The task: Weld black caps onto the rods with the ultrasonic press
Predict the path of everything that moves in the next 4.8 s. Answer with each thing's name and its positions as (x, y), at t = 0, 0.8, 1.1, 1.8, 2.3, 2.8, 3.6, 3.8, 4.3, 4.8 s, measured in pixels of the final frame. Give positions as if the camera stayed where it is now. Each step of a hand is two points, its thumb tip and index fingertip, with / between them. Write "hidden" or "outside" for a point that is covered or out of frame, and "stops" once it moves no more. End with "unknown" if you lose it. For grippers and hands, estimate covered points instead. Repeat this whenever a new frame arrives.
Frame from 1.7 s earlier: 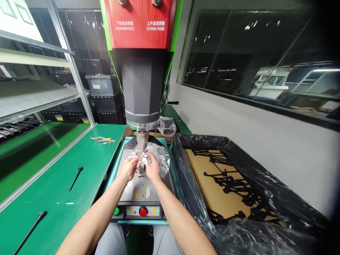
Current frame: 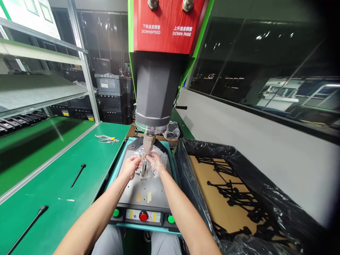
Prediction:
black rod with round head: (144, 169) (146, 165) (146, 165) (146, 165) (146, 165) (146, 165) (146, 165) (145, 166) (146, 180) (123, 215)
clear plastic film: (155, 160) (152, 164) (152, 164) (152, 164) (152, 164) (152, 164) (157, 167) (157, 165) (162, 168) (156, 169)
left hand: (142, 157)/(139, 159) (135, 175)/(134, 176) (128, 174)/(126, 174) (117, 211)/(117, 217) (119, 236)/(118, 245) (121, 236)/(118, 245) (122, 239)/(120, 247) (121, 238)/(120, 247) (123, 236)/(120, 245) (119, 228)/(120, 231)
right hand: (146, 156)/(146, 155) (165, 189)/(165, 188) (171, 180)/(170, 180) (170, 217)/(168, 223) (155, 242)/(156, 250) (146, 232)/(146, 235) (149, 167)/(153, 159) (146, 159)/(148, 153) (149, 166)/(149, 165) (121, 216)/(122, 208)

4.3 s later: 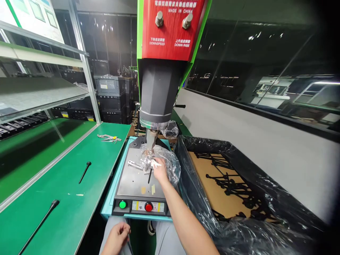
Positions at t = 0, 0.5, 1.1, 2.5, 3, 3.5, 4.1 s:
black rod with round head: (150, 174) (132, 204) (93, 204) (49, 224) stops
black rod with round head: hidden hidden hidden hidden hidden (206, 198) (142, 210)
left hand: (132, 224)/(129, 233) (129, 215)/(130, 218) (89, 215)/(91, 213) unknown
right hand: (152, 161)/(152, 160) (130, 204)/(131, 198) (131, 206)/(132, 194) unknown

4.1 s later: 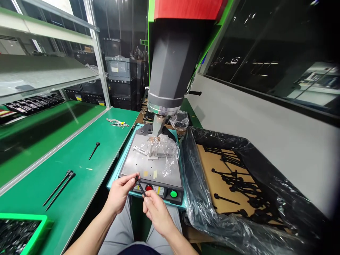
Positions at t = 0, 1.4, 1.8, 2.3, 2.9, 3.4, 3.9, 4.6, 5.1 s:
black rod with round head: (142, 189) (146, 183) (153, 164) (161, 143) (166, 148) (164, 169) (154, 176) (157, 145) (155, 143)
clear plastic film: (164, 151) (164, 151) (164, 148) (164, 141) (163, 141) (163, 145) (164, 145) (167, 142) (165, 138)
left hand: (136, 179)/(138, 174) (148, 152)/(145, 147) (143, 140)/(145, 138) (144, 131)/(149, 132) (142, 135)/(146, 136) (138, 139)/(144, 141) (157, 147)/(156, 148) (156, 142)/(157, 143) (156, 144)/(157, 145)
right hand: (145, 196)/(144, 200) (142, 168)/(141, 167) unknown

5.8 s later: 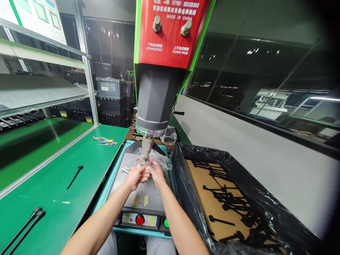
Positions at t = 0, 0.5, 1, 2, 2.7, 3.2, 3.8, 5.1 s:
black rod with round head: (146, 167) (143, 169) (143, 169) (143, 169) (143, 169) (143, 169) (143, 169) (141, 186)
clear plastic film: (157, 161) (154, 166) (149, 167) (149, 165) (149, 165) (149, 165) (149, 165) (153, 170)
left hand: (146, 167)/(146, 169) (144, 169)/(142, 173) (127, 158)/(131, 159) (120, 177)/(121, 180) (118, 216)/(116, 223) (135, 195)/(135, 199) (135, 169)/(138, 173) (143, 166)/(139, 166)
right hand: (148, 165)/(151, 158) (147, 198)/(148, 194) (169, 161)/(163, 166) (171, 181)/(170, 184) (162, 226)/(160, 232) (150, 230)/(149, 238) (135, 212)/(132, 213) (143, 170)/(143, 173)

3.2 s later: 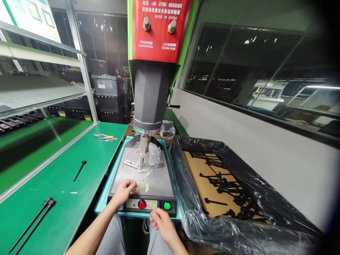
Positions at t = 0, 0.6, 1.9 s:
black rod with round head: (143, 161) (143, 161) (142, 175)
left hand: (137, 183)/(136, 186) (135, 160)/(138, 164) (142, 157)/(139, 157)
right hand: (151, 211)/(151, 218) (137, 197)/(134, 198) (142, 160)/(142, 163)

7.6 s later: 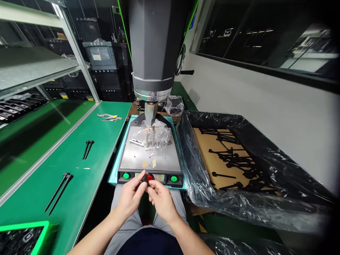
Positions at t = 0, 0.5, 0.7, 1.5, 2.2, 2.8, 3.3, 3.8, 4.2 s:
black rod with round head: (148, 186) (144, 172) (142, 169) (149, 143) (149, 139) stops
clear plastic film: (154, 137) (153, 136) (155, 135) (158, 132) (156, 128) (155, 132) (155, 135) (148, 134) (149, 134)
left hand: (145, 184)/(146, 172) (146, 144)/(142, 139) (145, 132)/(144, 131) (149, 128)/(139, 122) (148, 127)/(139, 121) (147, 130)/(138, 125) (143, 132)/(142, 131) (135, 134)/(137, 134) (130, 137)/(131, 140)
right hand: (147, 187)/(144, 185) (142, 170)/(140, 166) (135, 157)/(134, 154) (152, 135)/(154, 129) (150, 128)/(149, 126) (156, 139)/(159, 131) (163, 144)/(161, 144) (158, 146)/(157, 150) (165, 157)/(164, 157)

